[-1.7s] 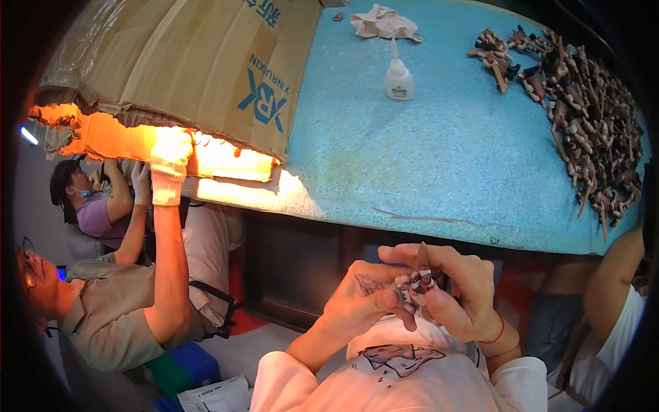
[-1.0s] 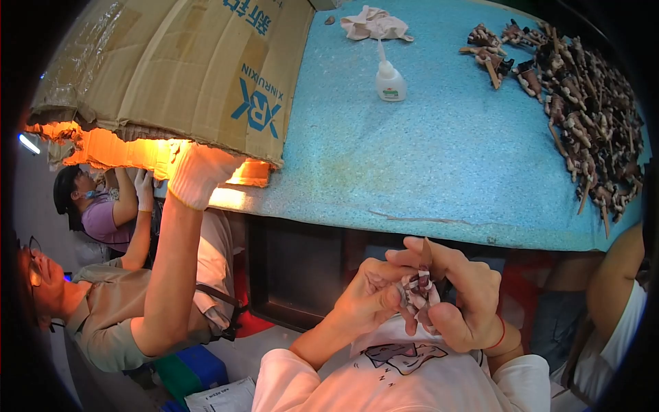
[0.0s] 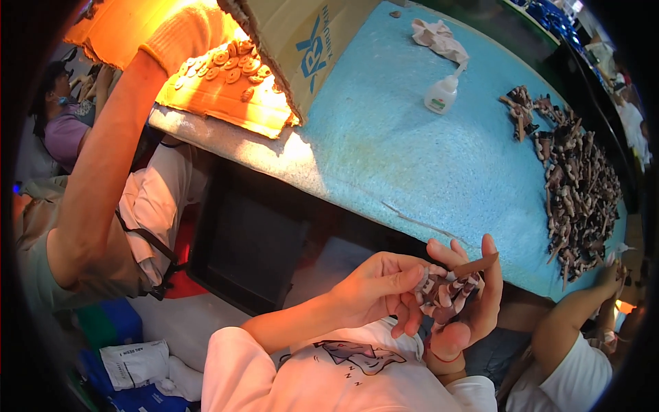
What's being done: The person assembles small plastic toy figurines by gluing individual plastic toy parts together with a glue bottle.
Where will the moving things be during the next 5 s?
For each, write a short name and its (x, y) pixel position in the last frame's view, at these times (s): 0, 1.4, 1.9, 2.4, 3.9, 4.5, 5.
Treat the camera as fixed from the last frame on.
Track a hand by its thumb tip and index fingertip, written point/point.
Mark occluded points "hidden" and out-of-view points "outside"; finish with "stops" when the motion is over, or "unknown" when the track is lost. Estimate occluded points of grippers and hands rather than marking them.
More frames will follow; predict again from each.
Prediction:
brown and beige toy figurine with sword: (443, 291) (433, 283) (414, 287) (408, 288) (415, 273) (426, 250) (414, 251)
left hand: (414, 263)/(445, 284) (410, 254)/(429, 270) (397, 244)/(411, 272) (403, 242)/(413, 270) (409, 242)/(415, 261) (418, 261)/(425, 236) (406, 276)/(407, 244)
right hand: (456, 364)/(485, 239) (446, 308)/(464, 229) (391, 334)/(438, 264) (377, 328)/(431, 272) (395, 290)/(422, 251) (421, 273)/(440, 222) (420, 252)/(448, 204)

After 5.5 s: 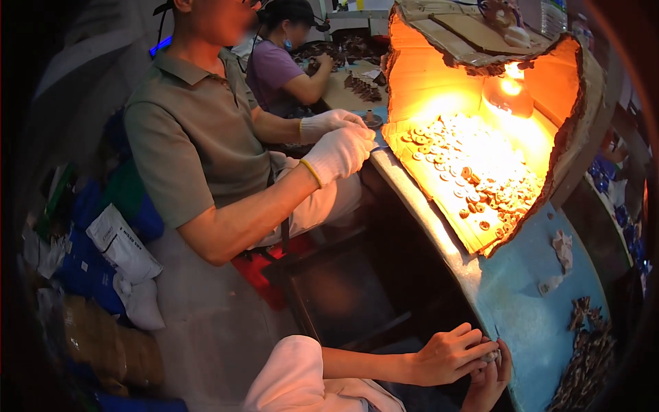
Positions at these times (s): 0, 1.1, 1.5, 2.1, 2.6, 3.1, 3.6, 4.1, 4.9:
brown and beige toy figurine with sword: (490, 354) (495, 362) (498, 362) (497, 365) (496, 359) (494, 348) (498, 349) (391, 287) (389, 299)
left hand: (481, 361)/(496, 345) (490, 367)/(506, 350) (493, 370)/(511, 348) (492, 371)/(509, 354) (484, 367)/(502, 351) (484, 329)/(491, 339) (480, 326)/(496, 342) (379, 280)/(384, 282) (365, 305)/(370, 296)
right hand: (486, 359)/(495, 343) (494, 365)/(503, 348) (499, 365)/(506, 348) (494, 373)/(506, 353) (488, 370)/(498, 349) (478, 370)/(512, 349) (483, 367)/(515, 348) (472, 371)/(501, 352) (491, 376)/(501, 365)

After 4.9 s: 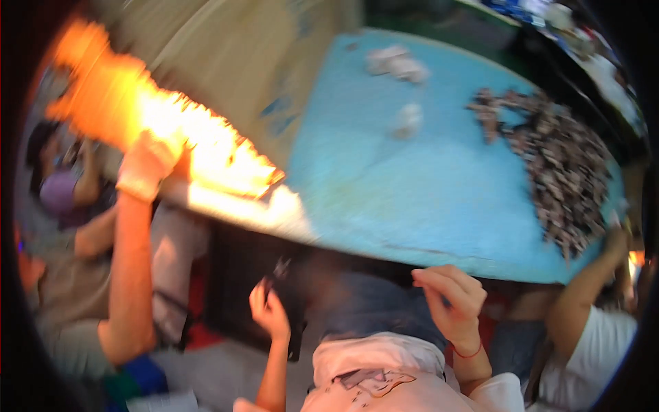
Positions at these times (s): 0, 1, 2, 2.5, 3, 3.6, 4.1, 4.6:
brown and beige toy figurine with sword: (487, 117) (488, 135) (369, 265) (351, 266) (358, 257) (363, 249) (362, 254) (363, 255)
white glue bottle with long nozzle: (408, 121) (408, 121) (408, 121) (425, 145) (501, 225) (499, 237) (510, 293) (479, 328)
left hand: (270, 294)/(265, 283) (379, 302)/(388, 299) (368, 282)/(367, 249) (351, 285)/(355, 259) (361, 279)/(346, 244) (371, 271)/(350, 237) (371, 264)/(344, 242) (367, 263)/(345, 255)
right hand: (426, 283)/(422, 272) (484, 143)/(480, 111) (434, 135)/(436, 117) (416, 151)/(425, 141) (491, 233)/(488, 210) (524, 232)/(500, 224) (504, 316)/(520, 260) (440, 348)/(488, 307)

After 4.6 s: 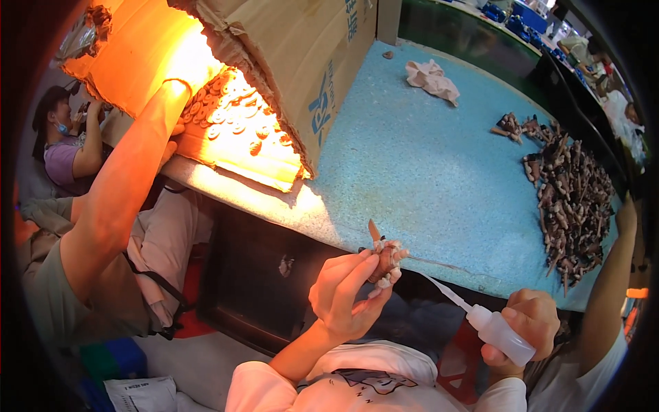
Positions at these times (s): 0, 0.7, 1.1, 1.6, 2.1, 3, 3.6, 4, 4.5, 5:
brown and beige toy figurine with sword: (386, 263) (384, 266) (384, 269) (384, 269) (384, 270) (380, 273) (384, 275) (383, 277) (391, 283) (390, 284)
white glue bottle with long nozzle: (501, 336) (491, 340) (489, 341) (491, 343) (489, 344) (488, 345) (494, 350) (504, 345) (508, 346) (498, 348)
left hand: (386, 271)/(372, 261) (384, 276)/(370, 266) (384, 276)/(370, 267) (385, 277)/(369, 267) (385, 278)/(369, 267) (382, 279)/(366, 269) (387, 282)/(369, 271) (385, 282)/(367, 272) (380, 287)/(374, 275) (384, 290)/(373, 278)
right hand: (459, 356)/(507, 318) (450, 357)/(492, 325) (449, 358)/(491, 330) (449, 363)/(493, 332) (452, 376)/(491, 330) (450, 367)/(487, 333) (458, 379)/(495, 335) (468, 370)/(505, 330) (471, 370)/(510, 328) (462, 368)/(496, 334)

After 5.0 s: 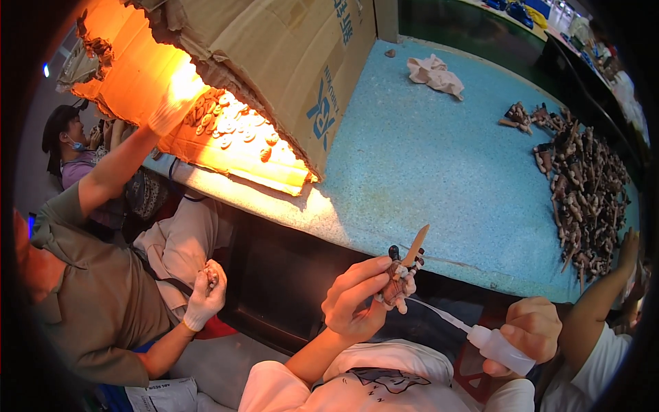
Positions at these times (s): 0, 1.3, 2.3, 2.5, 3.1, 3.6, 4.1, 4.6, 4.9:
right hand: (468, 370)/(503, 336) (467, 371)/(506, 332) (467, 361)/(507, 324) (468, 362)/(508, 327) (468, 365)/(509, 329) (462, 358)/(502, 324) (461, 357)/(503, 323) (465, 366)/(506, 328) (458, 371)/(500, 330)

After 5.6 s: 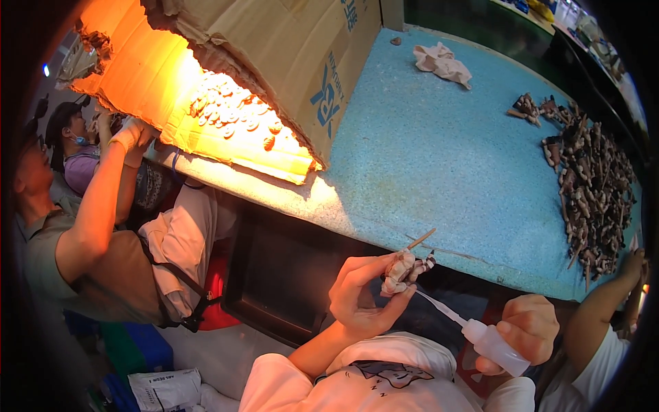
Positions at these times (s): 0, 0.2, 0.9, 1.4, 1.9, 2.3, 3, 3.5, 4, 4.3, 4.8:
brown and beige toy figurine with sword: (402, 272) (401, 272) (400, 271) (400, 272) (399, 272) (398, 272) (396, 274) (391, 274) (365, 267) (340, 280) (293, 294)
white glue bottle with long nozzle: (496, 347) (492, 345) (494, 346) (499, 344) (499, 341) (496, 346) (499, 341) (516, 327) (493, 183) (430, 101) (325, 130)
right hand: (456, 372)/(499, 333) (453, 367)/(496, 328) (457, 370)/(495, 332) (459, 365)/(501, 329) (458, 365)/(497, 330) (455, 367)/(496, 335) (457, 357)/(499, 327) (493, 349)/(530, 307) (486, 190)/(485, 169) (424, 114)/(426, 96) (330, 202)/(306, 193)

